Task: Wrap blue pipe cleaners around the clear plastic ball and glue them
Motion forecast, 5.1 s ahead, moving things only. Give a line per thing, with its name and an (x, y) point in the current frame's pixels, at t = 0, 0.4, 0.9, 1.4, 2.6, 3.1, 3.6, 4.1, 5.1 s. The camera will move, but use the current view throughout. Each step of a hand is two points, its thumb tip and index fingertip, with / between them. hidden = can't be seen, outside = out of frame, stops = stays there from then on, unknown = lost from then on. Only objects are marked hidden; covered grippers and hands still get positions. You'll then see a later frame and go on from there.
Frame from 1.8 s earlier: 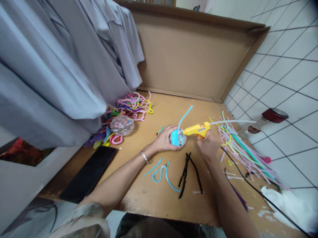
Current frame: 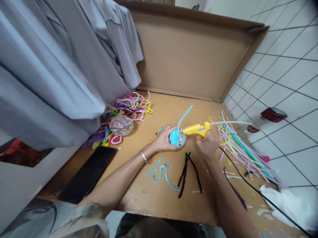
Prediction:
yellow hot glue gun: (198, 129) (199, 129) (198, 129) (200, 128) (202, 138) stops
right hand: (199, 135)/(201, 134) (198, 135)/(201, 134) (198, 135)/(201, 132) (199, 134)/(203, 131) (182, 135)/(179, 136) (181, 140)/(177, 141) (182, 140)/(179, 142) (182, 141)/(180, 143) (181, 143)/(178, 145)

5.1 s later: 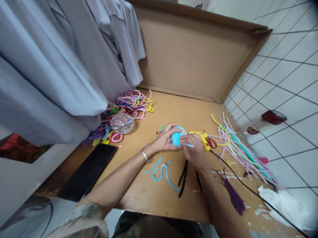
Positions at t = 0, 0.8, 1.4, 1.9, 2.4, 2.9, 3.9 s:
yellow hot glue gun: (204, 139) (204, 139) (204, 139) (204, 139) (204, 139) (204, 139) (198, 136)
right hand: (183, 143)/(180, 145) (182, 142)/(179, 144) (183, 143)/(179, 144) (182, 143)/(178, 144) (182, 143)/(178, 144) (188, 136)/(183, 130) (200, 143)/(201, 136)

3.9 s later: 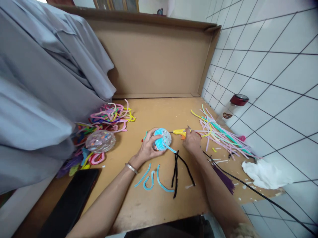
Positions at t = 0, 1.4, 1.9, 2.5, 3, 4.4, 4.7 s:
yellow hot glue gun: (182, 133) (190, 129) (189, 129) (193, 130) stops
right hand: (186, 138)/(186, 131) (189, 134)/(194, 129) (195, 134)/(194, 127) (185, 130)/(183, 125) (166, 128)/(158, 131) (167, 133)/(160, 136) (168, 131)/(162, 132)

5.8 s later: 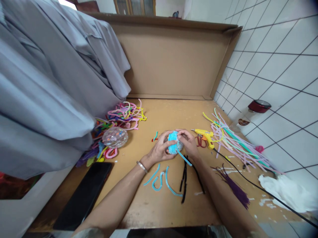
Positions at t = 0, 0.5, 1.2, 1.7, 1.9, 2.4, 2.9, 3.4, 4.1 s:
left hand: (176, 154)/(177, 143) (175, 154)/(177, 142) (175, 153)/(177, 142) (175, 154)/(177, 142) (175, 153)/(176, 141) (175, 153)/(177, 142) (176, 153)/(176, 142) (175, 154)/(176, 142) (175, 152)/(174, 136)
right hand: (177, 136)/(178, 136) (177, 137)/(176, 136) (177, 137)/(175, 136) (177, 136)/(175, 136) (177, 136)/(174, 136) (177, 136)/(174, 138) (178, 134)/(173, 133) (179, 135)/(169, 134) (177, 136)/(169, 133)

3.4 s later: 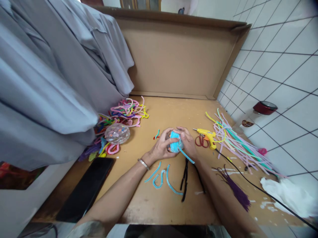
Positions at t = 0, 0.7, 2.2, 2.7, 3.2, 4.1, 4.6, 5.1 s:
left hand: (177, 152)/(178, 140) (177, 151)/(176, 135) (176, 153)/(178, 140) (176, 152)/(178, 138) (176, 153)/(180, 142) (179, 153)/(175, 133) (177, 150)/(174, 132) (168, 138)/(171, 130)

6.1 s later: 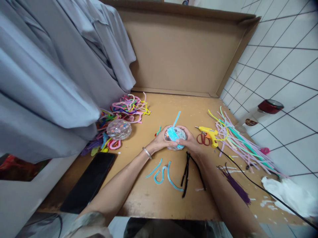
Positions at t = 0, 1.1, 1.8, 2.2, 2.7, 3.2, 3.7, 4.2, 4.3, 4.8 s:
left hand: (177, 145)/(174, 127) (180, 152)/(179, 130) stops
right hand: (175, 141)/(176, 128) (172, 141)/(172, 131) (183, 130)/(182, 132) (181, 131)/(181, 132) (179, 133)/(178, 134) (177, 134)/(177, 135) stops

